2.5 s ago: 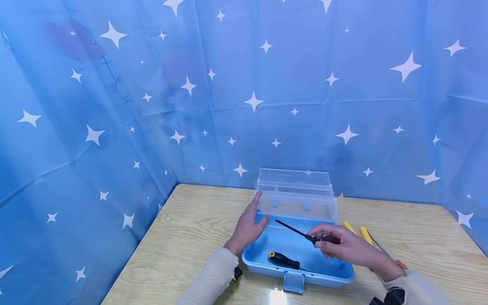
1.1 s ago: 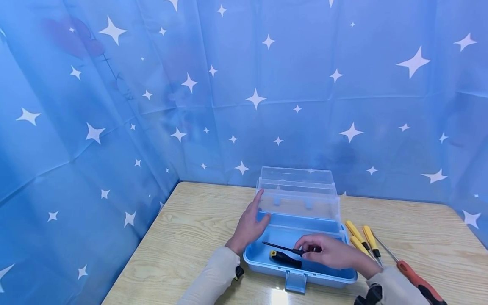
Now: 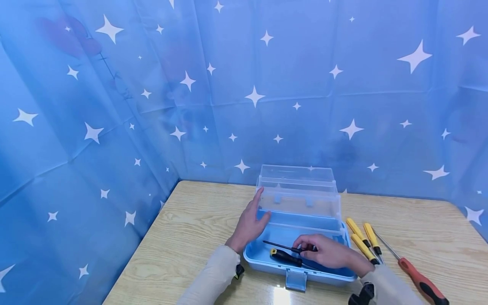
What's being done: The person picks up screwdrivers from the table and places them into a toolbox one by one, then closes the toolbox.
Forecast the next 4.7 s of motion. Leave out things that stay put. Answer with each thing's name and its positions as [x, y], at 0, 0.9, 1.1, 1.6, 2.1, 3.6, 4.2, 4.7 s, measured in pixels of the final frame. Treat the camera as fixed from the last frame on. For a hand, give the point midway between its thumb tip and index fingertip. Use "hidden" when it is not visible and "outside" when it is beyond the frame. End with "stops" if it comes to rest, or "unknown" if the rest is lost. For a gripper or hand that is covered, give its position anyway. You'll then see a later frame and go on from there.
right hand: [303, 252] [303, 253] [304, 253] [303, 254] [305, 251] [334, 244] [364, 242] [394, 239]

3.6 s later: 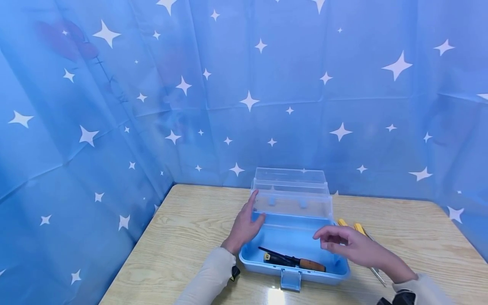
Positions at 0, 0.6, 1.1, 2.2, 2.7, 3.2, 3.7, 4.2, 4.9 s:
right hand: [326, 242] [355, 240] [382, 236] [409, 241] [410, 246] [405, 249] [400, 253] [399, 257] [398, 258]

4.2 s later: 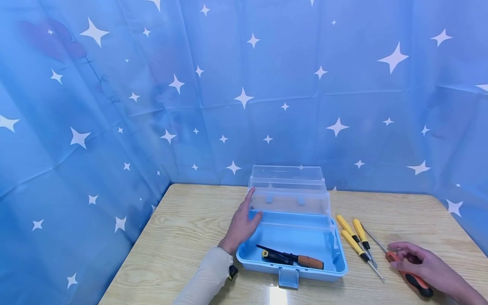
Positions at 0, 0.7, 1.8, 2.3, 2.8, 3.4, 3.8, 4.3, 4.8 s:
red and black screwdriver: [390, 256] [392, 257] [397, 250] [399, 249] [401, 248] [403, 241] [401, 238] [400, 231] [398, 227]
right hand: [397, 252] [396, 253] [400, 245] [401, 245] [404, 243] [409, 236] [408, 233] [405, 228] [402, 223]

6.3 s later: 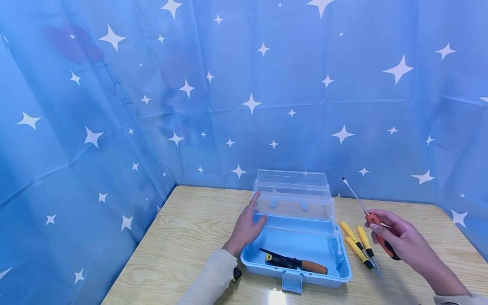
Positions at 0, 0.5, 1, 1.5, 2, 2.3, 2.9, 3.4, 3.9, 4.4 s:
red and black screwdriver: [371, 218] [361, 217] [348, 216] [337, 217] [328, 219] [321, 223] [312, 233] [307, 238] [302, 244] [301, 248]
right hand: [375, 219] [365, 218] [354, 218] [343, 218] [333, 221] [327, 224] [317, 234] [313, 239] [309, 247] [307, 252]

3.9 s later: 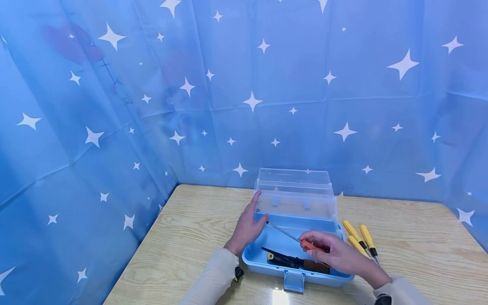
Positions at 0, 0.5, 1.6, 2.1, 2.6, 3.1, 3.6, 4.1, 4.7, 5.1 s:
red and black screwdriver: [304, 244] [303, 248] [302, 253] [303, 253] [303, 255] [302, 258] stops
right hand: [311, 246] [309, 252] [307, 257] [307, 256] [307, 258] [307, 256] [308, 255] [310, 254] [317, 251] [329, 245]

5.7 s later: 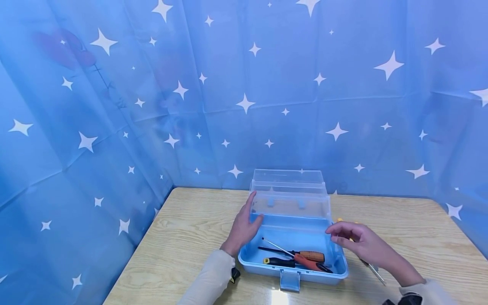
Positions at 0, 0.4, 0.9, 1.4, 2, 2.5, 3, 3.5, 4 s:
right hand: [338, 236] [348, 230] [361, 224] [367, 223] [369, 223] [367, 226] stops

